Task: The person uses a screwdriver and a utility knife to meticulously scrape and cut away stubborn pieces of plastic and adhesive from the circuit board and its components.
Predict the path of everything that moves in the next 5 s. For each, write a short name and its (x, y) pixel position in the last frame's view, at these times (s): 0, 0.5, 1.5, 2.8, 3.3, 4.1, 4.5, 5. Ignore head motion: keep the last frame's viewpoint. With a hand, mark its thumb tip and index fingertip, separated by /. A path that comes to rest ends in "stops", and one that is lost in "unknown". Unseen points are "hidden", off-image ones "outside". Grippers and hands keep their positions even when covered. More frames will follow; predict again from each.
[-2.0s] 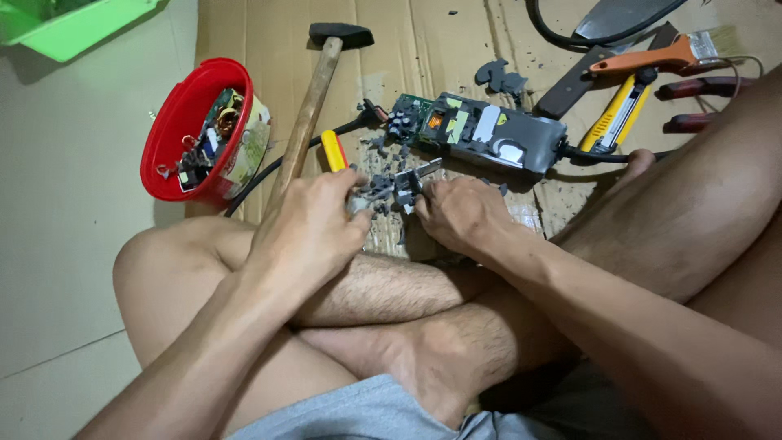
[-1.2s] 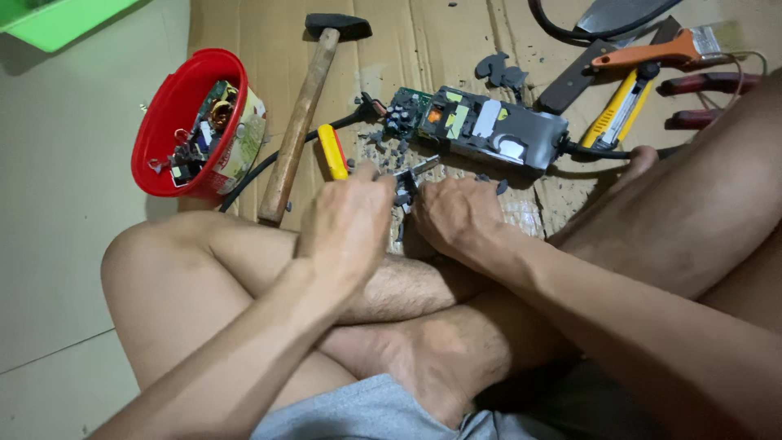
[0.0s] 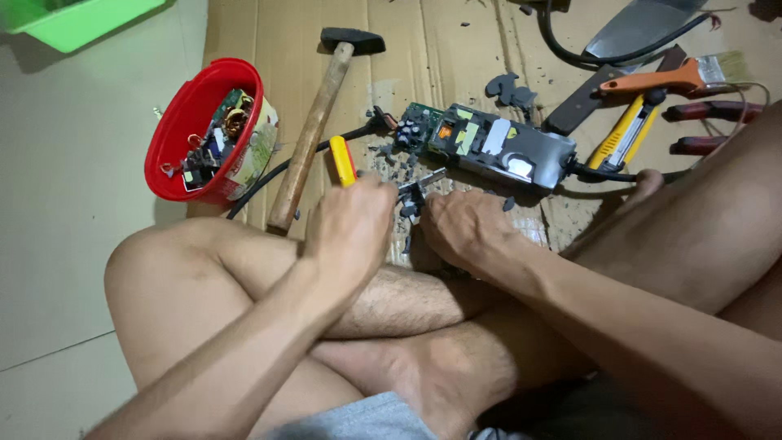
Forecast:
short amber-handled screwdriver: (381, 195) (381, 194) (389, 205) (371, 215) (389, 207) (376, 212) (378, 208) (383, 211)
left hand: (378, 216)/(387, 215) (377, 203)/(377, 195) (381, 221)/(383, 218) (377, 226)/(377, 218) (379, 220)/(378, 220) (379, 216)/(378, 207) (370, 206)/(378, 208) (387, 196)/(375, 204)
right hand: (444, 217)/(456, 222) (436, 218)/(449, 226) (441, 211)/(458, 211) (422, 220)/(440, 227) (428, 213)/(446, 219) (432, 207)/(437, 230) (416, 218)/(425, 242) (402, 210)/(416, 232)

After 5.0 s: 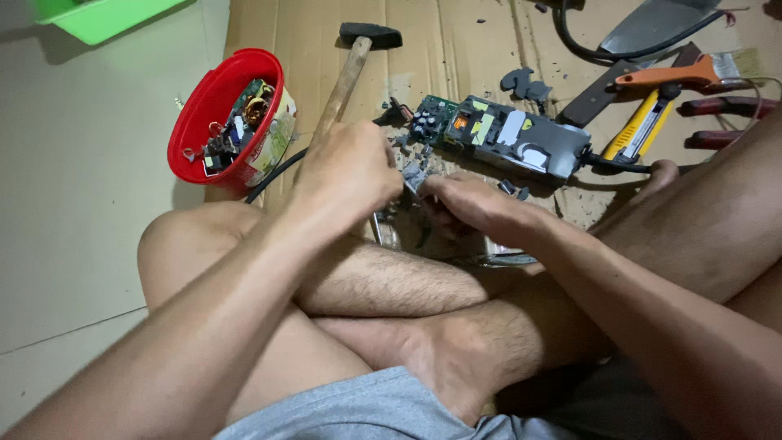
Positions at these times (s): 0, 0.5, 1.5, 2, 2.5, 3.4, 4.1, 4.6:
small metal heat sink with components: (417, 182) (436, 184) (441, 186) (446, 171) (431, 166) (421, 166) (416, 173) (406, 178)
left hand: (399, 174)/(387, 183) (412, 201)/(414, 206) (416, 199)/(423, 194) (411, 191)/(408, 184) (407, 196)/(411, 199) (408, 201)/(399, 211) (395, 193)/(404, 197) (372, 194)/(382, 205)
right hand: (412, 192)/(426, 215) (448, 161)/(443, 173) (439, 168)/(438, 188) (443, 179)/(444, 157) (442, 166)/(445, 167) (440, 172)/(443, 179) (433, 181)/(441, 178) (424, 181)/(432, 176)

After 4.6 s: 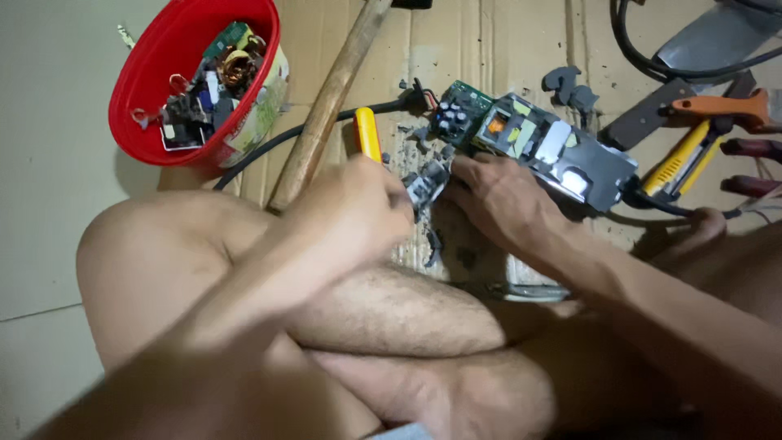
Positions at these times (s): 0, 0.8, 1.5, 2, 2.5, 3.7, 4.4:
small metal heat sink with components: (428, 183) (429, 181) (422, 201) (417, 206) stops
short amber-handled screwdriver: hidden hidden (374, 215) (371, 223) (364, 223) hidden (355, 221)
left hand: (411, 229)/(414, 234) (404, 235)/(411, 222) (377, 226)/(399, 240) (368, 236)/(385, 236) (361, 238)/(382, 247) (367, 241)/(383, 236) (355, 230)/(370, 218)
right hand: (449, 191)/(458, 185) (456, 183)/(455, 179) (444, 212)/(451, 198) (438, 215)/(452, 210) (433, 213)/(456, 214) (436, 208)/(458, 213) (434, 214)/(461, 210)

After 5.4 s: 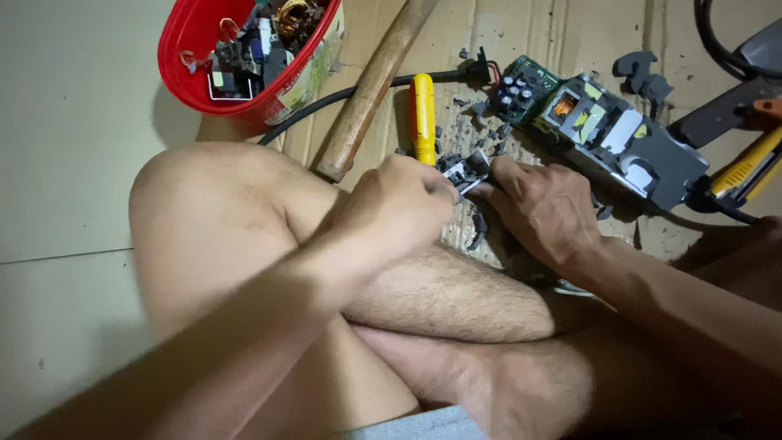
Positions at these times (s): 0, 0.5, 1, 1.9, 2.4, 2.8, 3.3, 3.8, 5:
short amber-handled screwdriver: (426, 187) (434, 186) (437, 190) (442, 200) hidden hidden hidden hidden (467, 181)
left hand: (452, 192)/(458, 191) (429, 183)/(436, 186) (452, 213)/(454, 204) (437, 202)/(448, 197) (443, 203)/(444, 209) (445, 203)/(444, 214) (448, 193)/(445, 200) (456, 185)/(453, 192) (455, 177)/(447, 182)

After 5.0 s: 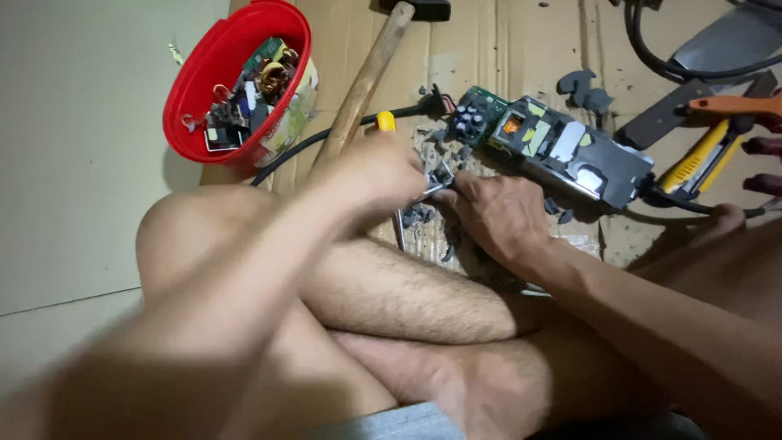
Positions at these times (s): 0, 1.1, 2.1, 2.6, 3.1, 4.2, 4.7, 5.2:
small metal heat sink with components: (439, 181) (424, 183) (507, 162) (562, 159) (607, 194) (640, 247) (737, 269) outside
short amber-handled screwdriver: (422, 196) hidden (456, 221) (513, 221) stops
yellow-handled knife: hidden hidden hidden hidden hidden outside outside (759, 297)
left hand: (415, 194)/(413, 200) (467, 200)/(447, 190) (434, 214)/(431, 182) (477, 216)/(480, 204) (525, 246)/(512, 259) (522, 248)/(490, 247) (721, 315)/(711, 279) (775, 291)/(760, 280)
right hand: (447, 196)/(473, 205) (461, 205)/(474, 207) (518, 185)/(511, 182) (577, 169)/(561, 166) (628, 155)/(602, 168) (679, 251)/(681, 271) (780, 287)/(756, 282) outside

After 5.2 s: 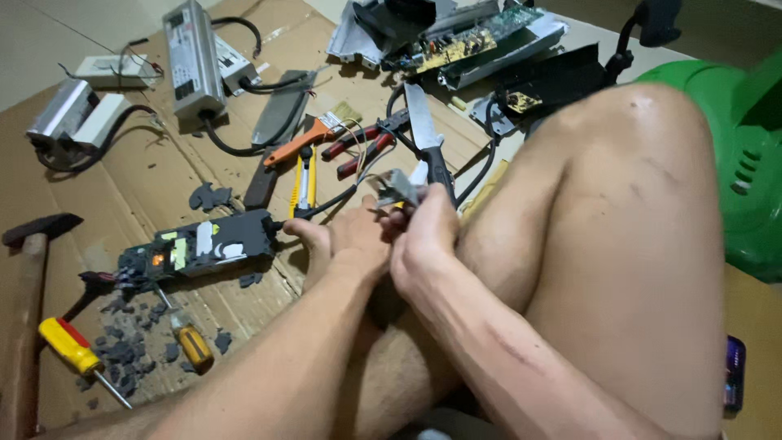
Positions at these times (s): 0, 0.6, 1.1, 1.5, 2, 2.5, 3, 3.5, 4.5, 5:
small metal heat sink with components: (397, 192) (264, 258) (172, 334) (181, 322) (180, 334) (166, 350) (172, 343) (168, 348) (173, 353) (172, 353)
yellow-handled knife: (346, 248) (230, 305) (75, 425) (90, 410) (128, 375) (124, 395) (143, 399) outside outside outside
left hand: (380, 229)/(381, 225) (228, 312)/(243, 313) (104, 412)/(136, 402) (85, 404)/(123, 398) (144, 404)/(157, 374) (144, 425)/(168, 395) (162, 427)/(169, 401) (144, 401)/(181, 396) (162, 398)/(195, 385) (154, 409)/(194, 412)
right hand: (417, 190)/(409, 195) (253, 235)/(266, 258) (177, 339)/(179, 321) (176, 293)/(186, 303) (168, 314)/(183, 319) (144, 338)/(170, 339) (149, 332)/(181, 330) (142, 342)/(178, 337) (146, 343)/(185, 327) (155, 339)/(179, 334)

